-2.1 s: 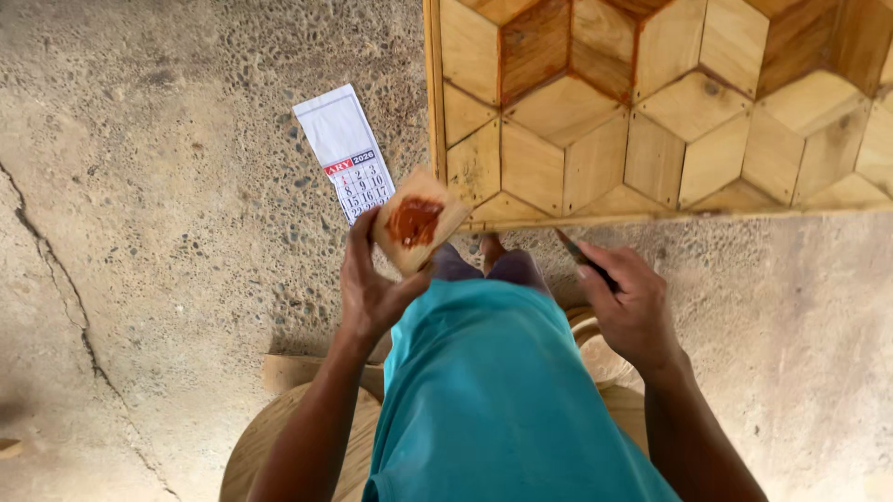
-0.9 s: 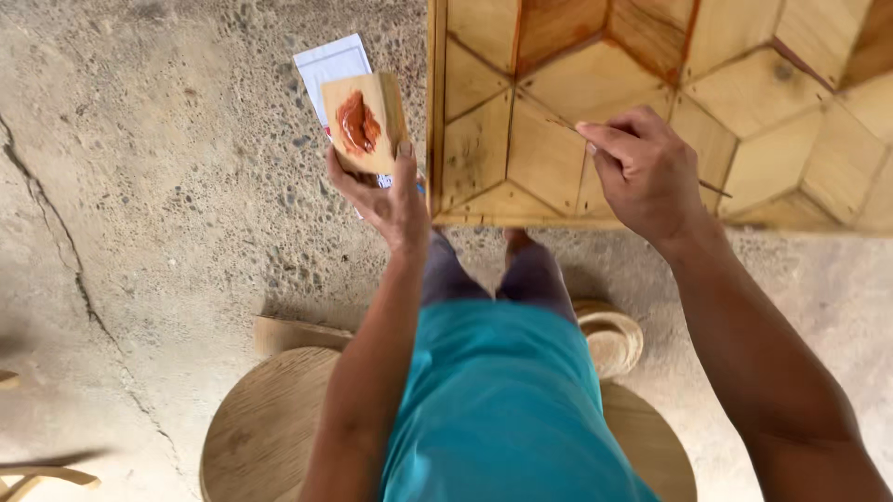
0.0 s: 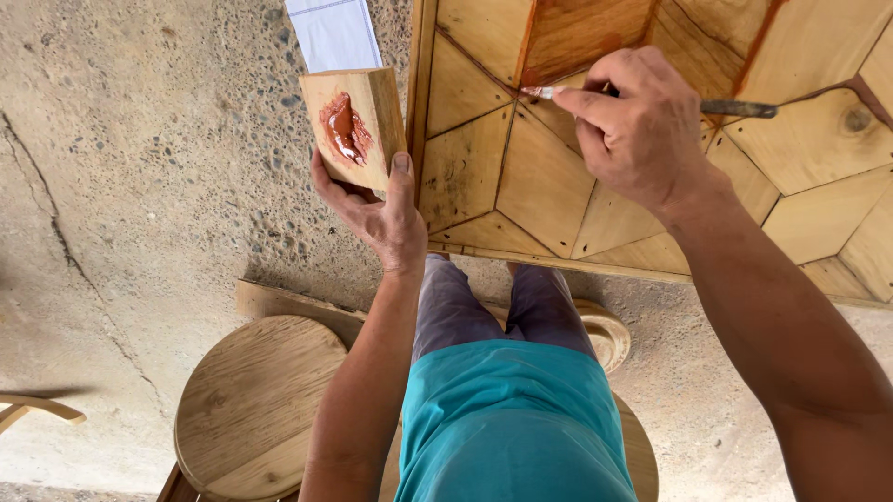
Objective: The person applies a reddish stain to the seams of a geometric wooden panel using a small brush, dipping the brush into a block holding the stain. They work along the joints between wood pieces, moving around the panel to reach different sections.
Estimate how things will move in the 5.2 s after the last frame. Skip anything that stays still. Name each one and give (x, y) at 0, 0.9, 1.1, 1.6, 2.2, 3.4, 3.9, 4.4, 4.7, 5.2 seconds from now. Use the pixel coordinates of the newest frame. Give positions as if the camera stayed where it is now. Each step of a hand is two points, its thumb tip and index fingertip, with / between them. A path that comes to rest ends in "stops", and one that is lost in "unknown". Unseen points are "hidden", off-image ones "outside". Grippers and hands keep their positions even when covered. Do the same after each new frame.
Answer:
small wooden block with red stain: (352, 128) (351, 127) (356, 127) (362, 130) (358, 130) (361, 130) (360, 130) (384, 136) (535, 138) (546, 148)
thin metal-handled stain applicator: (649, 102) (701, 96) (598, 147) (553, 167) (617, 144) (611, 150) (605, 137) (609, 166) (641, 246) (623, 271)
left hand: (399, 159)/(317, 146) (397, 161)/(317, 146) (399, 161)/(319, 144) (405, 165)/(325, 145) (403, 164)/(321, 143) (405, 166)/(322, 144) (403, 167)/(322, 142) (431, 173)/(334, 140) (518, 196)/(481, 119) (522, 206)/(496, 123)
right hand: (582, 110)/(560, 106) (618, 96)/(606, 92) (566, 135)/(568, 116) (531, 153)/(529, 133) (589, 122)/(590, 106) (591, 127)/(590, 109) (593, 117)/(595, 97) (593, 153)/(592, 128) (612, 224)/(619, 189) (573, 247)/(562, 223)

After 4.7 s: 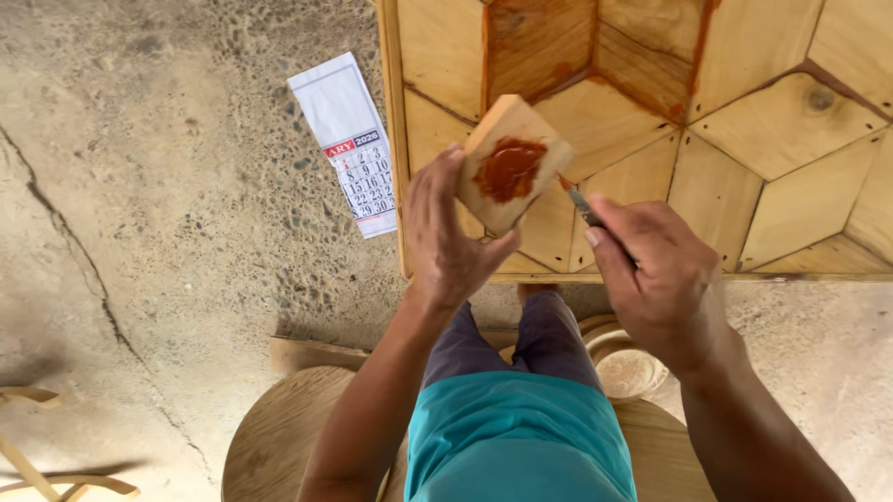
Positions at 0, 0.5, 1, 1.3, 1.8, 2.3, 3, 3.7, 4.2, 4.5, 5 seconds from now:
small wooden block with red stain: (511, 166) (523, 173) (472, 248) (473, 251) (472, 253) (471, 252) (474, 249) (543, 331) (528, 401) (451, 387) (347, 389)
thin metal-handled stain applicator: (624, 251) (613, 277) (604, 155) (605, 154) (600, 154) (599, 160) (593, 185) outside (749, 465) (782, 326) (783, 327)
left hand: (507, 220)/(456, 157) (513, 229)/(470, 159) (471, 281)/(431, 222) (472, 285)/(431, 226) (467, 289)/(430, 230) (471, 289)/(428, 228) (473, 285)/(432, 228) (525, 386)/(471, 311) (522, 438)/(463, 383) (470, 431)/(389, 373) (360, 426)/(358, 380)
right hand: (593, 234)/(593, 200) (562, 260)/(546, 240) (593, 140)/(592, 117) (594, 133)/(589, 112) (582, 137)/(578, 118) (592, 139)/(586, 124) (575, 161)/(569, 141) (731, 466)/(709, 422) (662, 438)/(620, 411) (741, 324)/(745, 278) (750, 324)/(761, 341)

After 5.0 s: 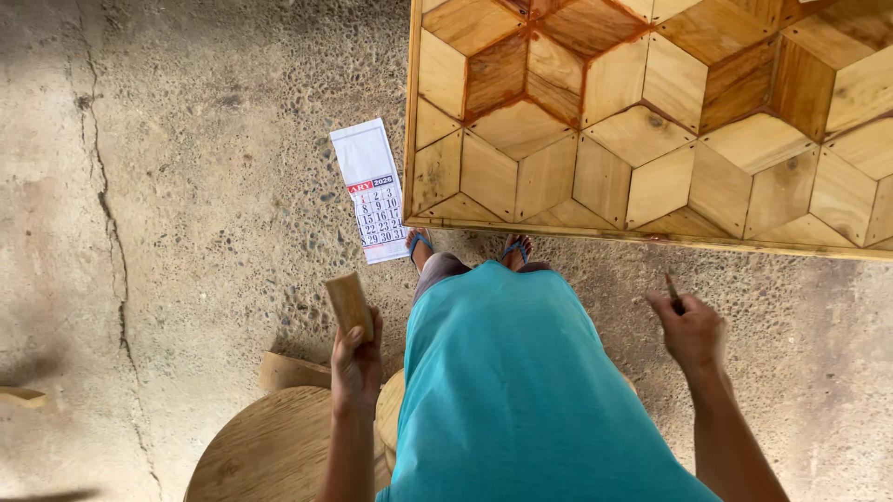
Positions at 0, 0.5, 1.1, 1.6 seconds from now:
small wooden block with red stain: (349, 307) (378, 235) (464, 193) (479, 198)
thin metal-handled stain applicator: (678, 304) (651, 261) (615, 249) (630, 235)
left hand: (355, 330)/(357, 308) (401, 272)/(336, 231) (466, 251)/(412, 167) (478, 258)/(433, 166)
right hand: (654, 300)/(667, 320) (645, 264)/(642, 238) (558, 245)/(540, 223) (567, 229)/(550, 214)

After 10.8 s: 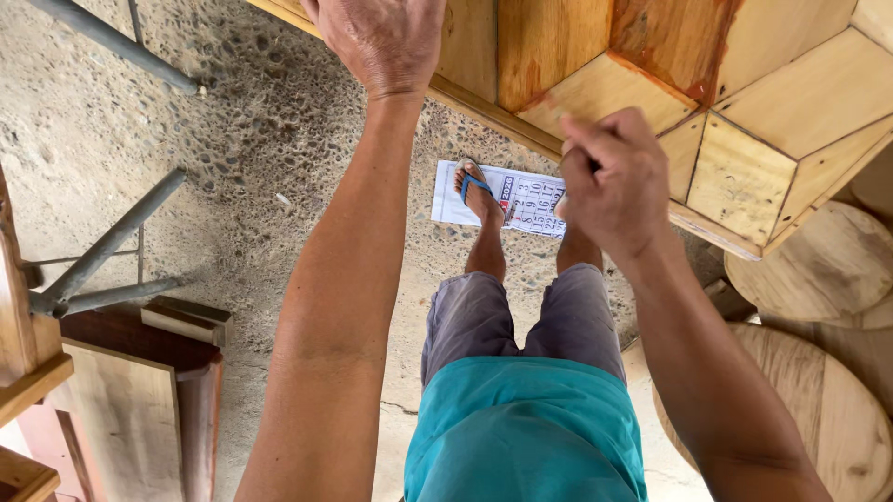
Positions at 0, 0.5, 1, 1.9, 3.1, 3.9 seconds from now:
thin metal-handled stain applicator: (593, 165) (582, 180) (556, 187) (601, 167) outside outside
right hand: (567, 150)/(557, 128) (561, 155)/(549, 143) (540, 169)/(531, 147) (578, 148)/(573, 126) outside outside

